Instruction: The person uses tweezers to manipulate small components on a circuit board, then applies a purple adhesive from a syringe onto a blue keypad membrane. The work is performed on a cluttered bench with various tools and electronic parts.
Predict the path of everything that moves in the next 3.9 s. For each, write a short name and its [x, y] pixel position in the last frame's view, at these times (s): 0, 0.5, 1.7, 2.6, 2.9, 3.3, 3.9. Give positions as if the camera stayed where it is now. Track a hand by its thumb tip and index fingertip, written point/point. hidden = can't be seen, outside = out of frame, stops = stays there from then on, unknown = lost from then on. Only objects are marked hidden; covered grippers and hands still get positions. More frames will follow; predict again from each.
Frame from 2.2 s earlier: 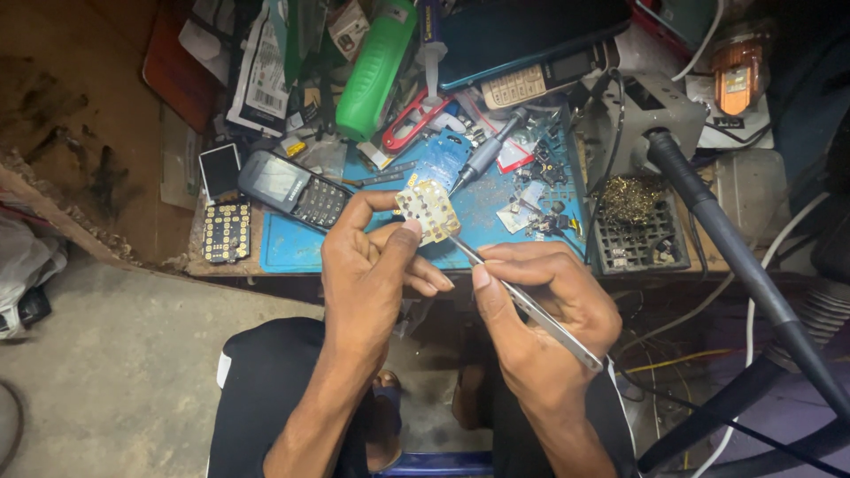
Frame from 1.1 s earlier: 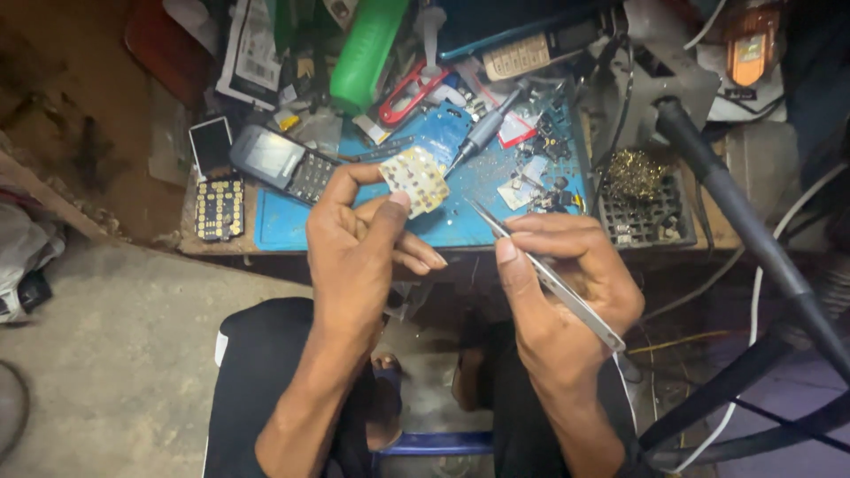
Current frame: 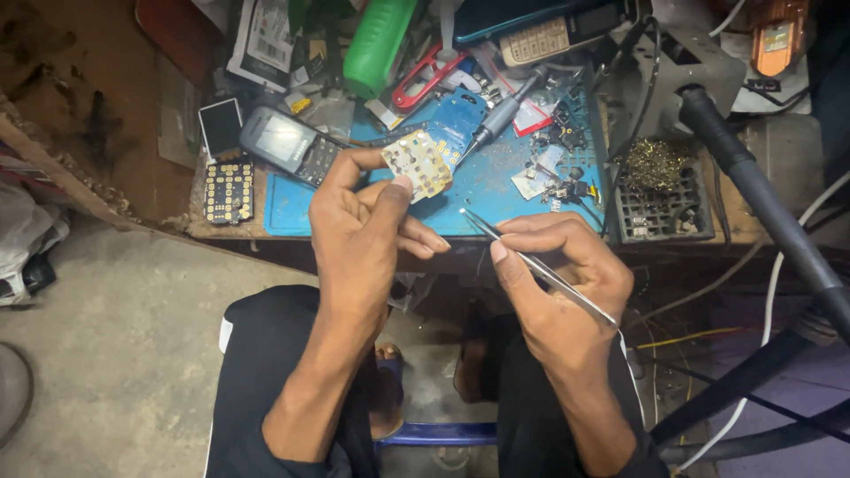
silver metal tweezers: [541, 268] [541, 266] [551, 260] [548, 250] [542, 249] stops
right hand: [498, 247]/[509, 243] [499, 245]/[508, 242] [509, 238]/[522, 235] [510, 233]/[524, 226] [499, 230]/[516, 223] [496, 227]/[512, 222] [497, 221]/[511, 215]

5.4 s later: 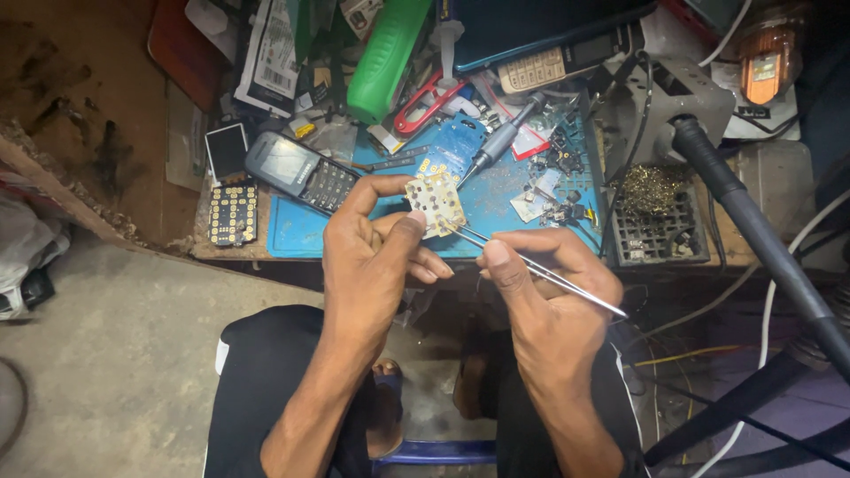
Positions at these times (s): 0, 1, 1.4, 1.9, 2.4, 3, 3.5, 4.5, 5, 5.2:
silver metal tweezers: [538, 271] [530, 287] [531, 293] stops
right hand: [495, 246]/[499, 243] [478, 259]/[493, 250] [480, 262]/[494, 251] [481, 262]/[495, 253] [481, 260]/[495, 252] [479, 260]/[492, 251] [476, 260]/[490, 251] [478, 262]/[492, 252] stops

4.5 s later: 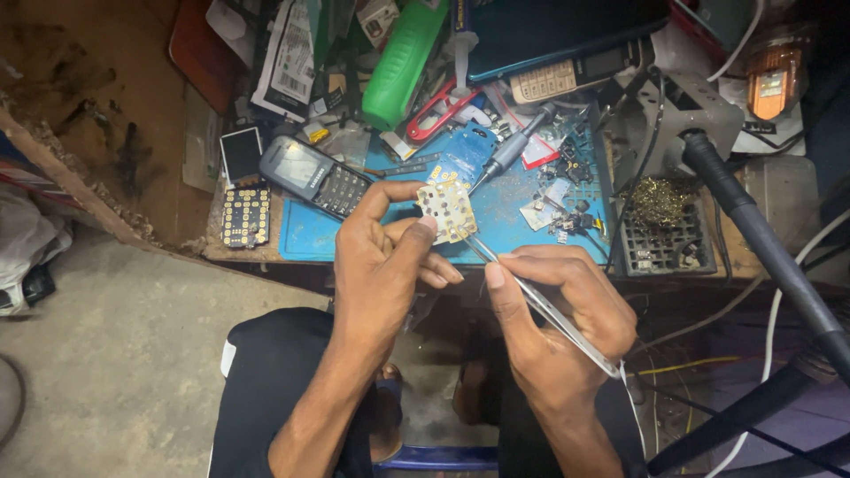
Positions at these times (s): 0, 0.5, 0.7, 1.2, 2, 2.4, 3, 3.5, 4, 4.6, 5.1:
white keypad dome sheet: [448, 211] [446, 211] [446, 212] [401, 195] [391, 202] [394, 204] [391, 203] [382, 201] [397, 208] [398, 210] [353, 195]
silver metal tweezers: [543, 305] [545, 306] [544, 306] [563, 289] [535, 278] [528, 264] [511, 250] [563, 253] [582, 262] [598, 270] [603, 275]
blue phone circuit board with gold keypad contacts: [462, 162] [462, 162] [462, 162] [462, 162] [462, 162] [462, 162] [439, 171] [462, 167] [493, 166] [515, 170] [515, 172]
left hand: [430, 220]/[431, 197] [430, 220]/[429, 196] [430, 219]/[429, 196] [384, 207]/[379, 182] [373, 216]/[369, 193] [376, 216]/[374, 196] [373, 216]/[373, 196] [364, 214]/[366, 195] [379, 220]/[376, 198] [378, 225]/[377, 204] [339, 211]/[335, 192]
right hand: [493, 269]/[508, 260] [495, 268]/[509, 260] [495, 272]/[510, 263] [523, 260]/[538, 248] [493, 250]/[509, 243] [485, 240]/[499, 231] [470, 230]/[475, 219] [513, 223]/[527, 214] [537, 222]/[551, 214] [557, 229]/[575, 221] [559, 234]/[578, 223]

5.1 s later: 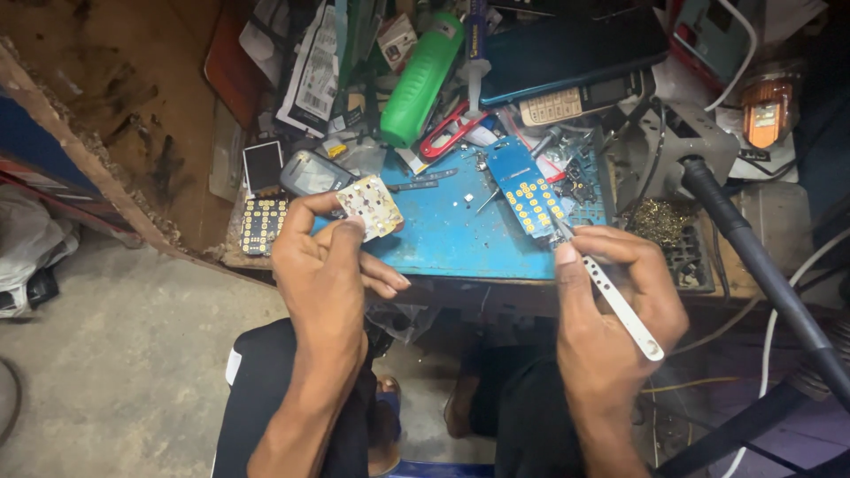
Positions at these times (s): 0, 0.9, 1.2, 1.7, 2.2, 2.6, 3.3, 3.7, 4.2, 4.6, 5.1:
white keypad dome sheet: [369, 207] [421, 218] [422, 218] [424, 217] [423, 215] [421, 215] [440, 213] [441, 217] stops
silver metal tweezers: [606, 287] [524, 280] [511, 264] [511, 261] [511, 261] [519, 262] [535, 287] [530, 283] [530, 279] [534, 278] [540, 282]
left hand: [355, 221]/[352, 203] [405, 227]/[404, 212] [407, 227]/[404, 211] [407, 228]/[407, 211] [407, 225]/[408, 210] [405, 225]/[405, 210] [426, 223]/[421, 206] [428, 222]/[424, 208] stops
right hand: [565, 247]/[582, 237] [496, 260]/[506, 249] [483, 250]/[494, 242] [483, 242]/[496, 239] [486, 245]/[495, 241] [491, 244]/[503, 241] [504, 275]/[518, 267] [500, 270]/[513, 265] [500, 264]/[511, 266] [509, 258]/[513, 264] [516, 262]/[520, 265]

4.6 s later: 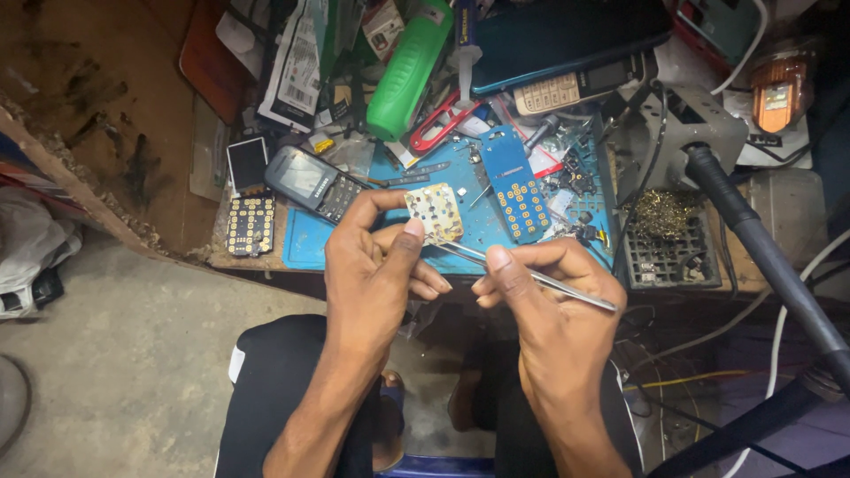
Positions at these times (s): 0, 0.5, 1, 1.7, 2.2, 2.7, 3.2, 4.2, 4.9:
silver metal tweezers: [526, 275] [533, 278] [525, 281] [519, 277] [520, 277] [519, 279] [521, 280] [520, 279] [514, 287]
right hand: [499, 254]/[505, 260] [507, 258]/[512, 261] [496, 268]/[509, 261] [493, 268]/[507, 262] [493, 270]/[507, 264] [490, 270]/[504, 264] [492, 270]/[506, 266] [491, 270]/[504, 266] [482, 275]/[494, 270]

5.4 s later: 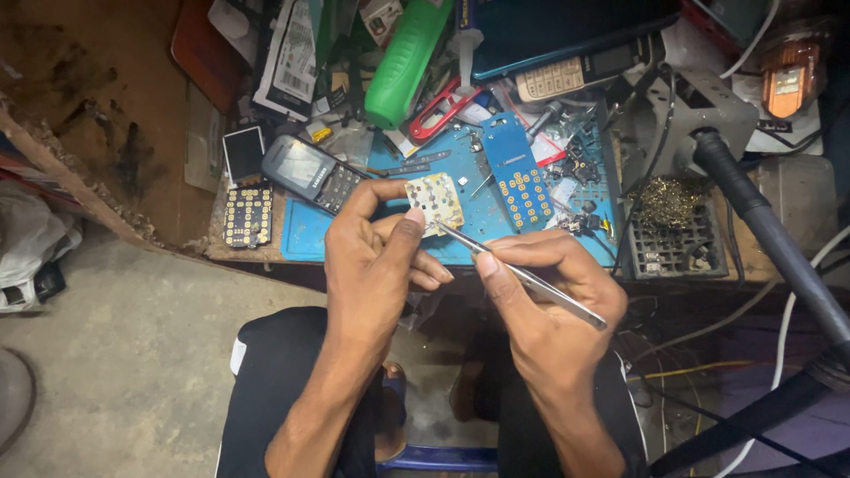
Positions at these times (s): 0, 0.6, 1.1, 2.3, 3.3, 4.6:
silver metal tweezers: [522, 274] [519, 275] [517, 281] [519, 282] [519, 281] [554, 269]
left hand: [418, 211]/[417, 195] [416, 211]/[416, 196] [416, 211]/[416, 196] [417, 212]/[416, 194] [417, 212]/[416, 197] [396, 203]/[413, 194]
right hand: [488, 259]/[501, 257] [490, 262]/[502, 260] [485, 268]/[498, 263] [485, 266]/[501, 264] [484, 263]/[500, 261] [527, 252]/[543, 240]

